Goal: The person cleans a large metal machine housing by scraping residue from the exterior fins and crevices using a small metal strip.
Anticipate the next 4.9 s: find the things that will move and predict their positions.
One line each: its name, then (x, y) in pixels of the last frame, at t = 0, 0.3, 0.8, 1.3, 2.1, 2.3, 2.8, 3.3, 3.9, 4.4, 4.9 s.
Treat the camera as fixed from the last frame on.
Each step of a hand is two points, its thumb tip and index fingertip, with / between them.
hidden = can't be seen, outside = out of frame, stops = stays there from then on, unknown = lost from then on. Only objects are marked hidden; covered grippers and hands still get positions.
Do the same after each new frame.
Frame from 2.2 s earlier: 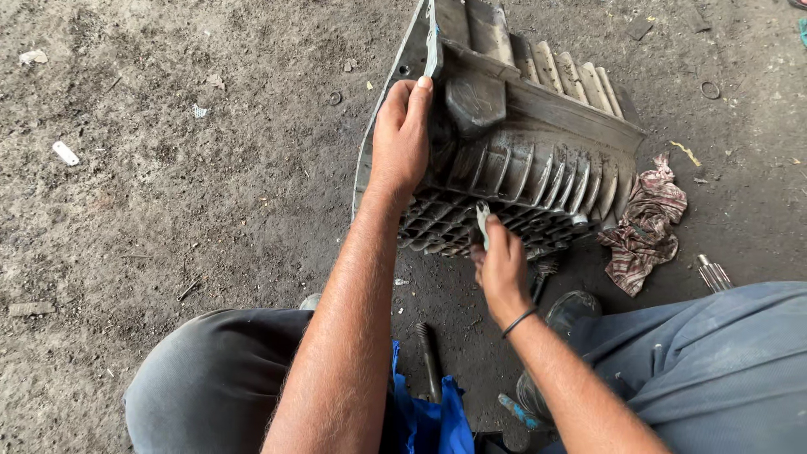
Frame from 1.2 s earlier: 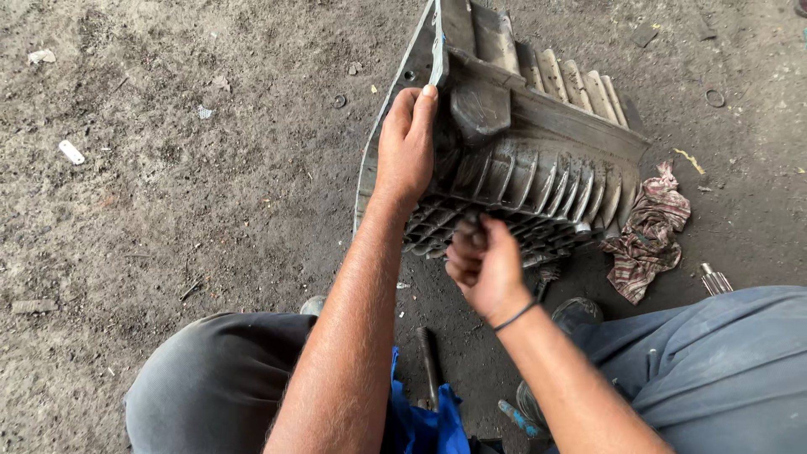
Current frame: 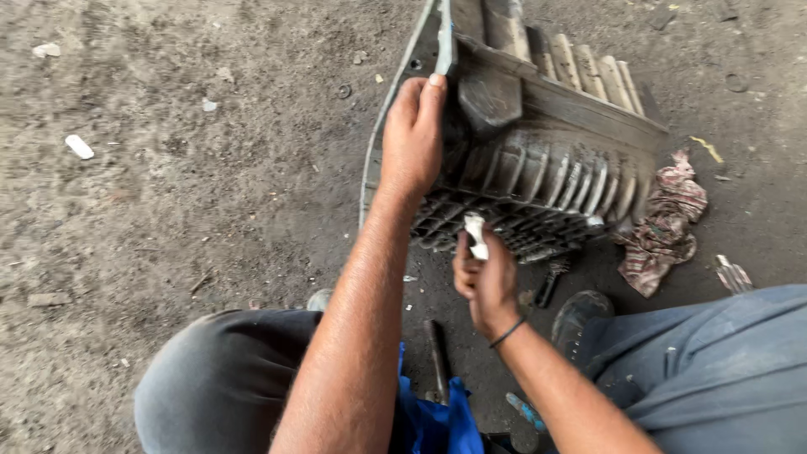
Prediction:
small metal strip: (477, 236) (511, 227) (502, 241) (519, 219) (508, 231) (511, 222) (507, 207) (518, 214) (517, 214) (522, 214) (513, 213)
left hand: (435, 79)/(441, 92) (438, 79)/(444, 95) (436, 77)/(441, 95) (437, 76)/(441, 95) (441, 67)/(437, 97) (434, 63)/(434, 92) (428, 55)/(431, 81) (415, 53)/(420, 83) (424, 65)/(425, 85) (421, 69)/(427, 95) (428, 67)/(427, 93)
right hand: (491, 229)/(464, 247) (525, 225)/(502, 245) (505, 218)/(498, 236) (507, 212)/(509, 222) (508, 211)/(504, 232) (511, 208)/(510, 227) (509, 210)/(512, 209) (522, 223)/(520, 221) (515, 216)/(512, 230) (517, 213)/(517, 224) (509, 215)/(511, 228)

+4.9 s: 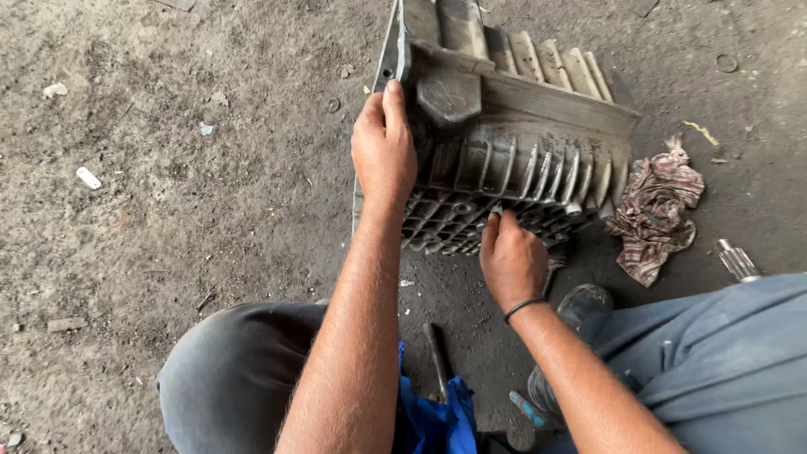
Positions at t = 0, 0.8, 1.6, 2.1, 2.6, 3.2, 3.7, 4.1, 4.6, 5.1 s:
large finned metal housing: (492, 129) (491, 134) (488, 129) (487, 129) (485, 131) (484, 129) (478, 124) (473, 128) (480, 131) (468, 133)
small metal strip: (497, 212) (492, 221) (510, 233) (523, 210) (515, 213) (521, 215) (573, 231) (604, 227) (597, 218) (494, 231)
left hand: (392, 83)/(399, 106) (390, 84)/(403, 110) (384, 76)/(398, 100) (383, 78)/(397, 104) (382, 80)/(394, 104) (383, 80)/(395, 105) (378, 63)/(388, 98) (366, 59)/(373, 83) (343, 74)/(354, 96) (335, 69)/(357, 108)
right hand: (493, 214)/(497, 227) (495, 215)/(484, 234) (519, 234)/(501, 246) (524, 213)/(526, 224) (518, 215)/(512, 235) (531, 217)/(517, 234) (592, 230)/(565, 238) (606, 240)/(591, 242) (587, 229)/(585, 223) (509, 240)/(505, 237)

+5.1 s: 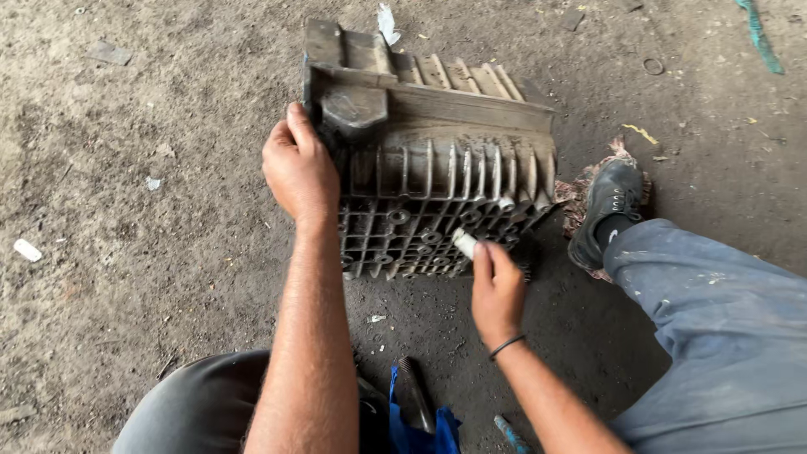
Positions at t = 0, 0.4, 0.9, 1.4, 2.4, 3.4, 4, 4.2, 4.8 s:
small metal strip: (465, 243) (468, 224) (468, 233) (471, 222) (481, 219) (468, 226) (449, 228) (458, 228) (438, 240)
left hand: (294, 108)/(320, 141) (307, 116)/(328, 153) (311, 119)/(329, 147) (315, 120)/(333, 148) (321, 121)/(334, 147) (313, 116)/(336, 142) (326, 124)/(349, 150) stops
right hand: (479, 251)/(477, 249) (468, 225)/(474, 220) (469, 232)/(466, 249) (474, 222)/(476, 218) (496, 224)/(484, 223) (477, 237)/(464, 241) (449, 235)/(451, 241) (461, 233)/(464, 240) (441, 252)/(440, 260)

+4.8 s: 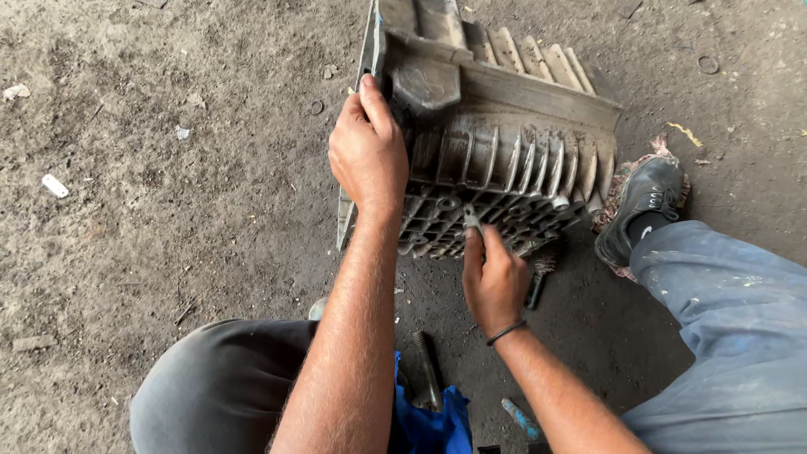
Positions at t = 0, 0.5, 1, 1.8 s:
right hand: (474, 232)/(471, 241) (466, 214)/(465, 229) (477, 218)/(478, 237) (472, 220)/(467, 245)

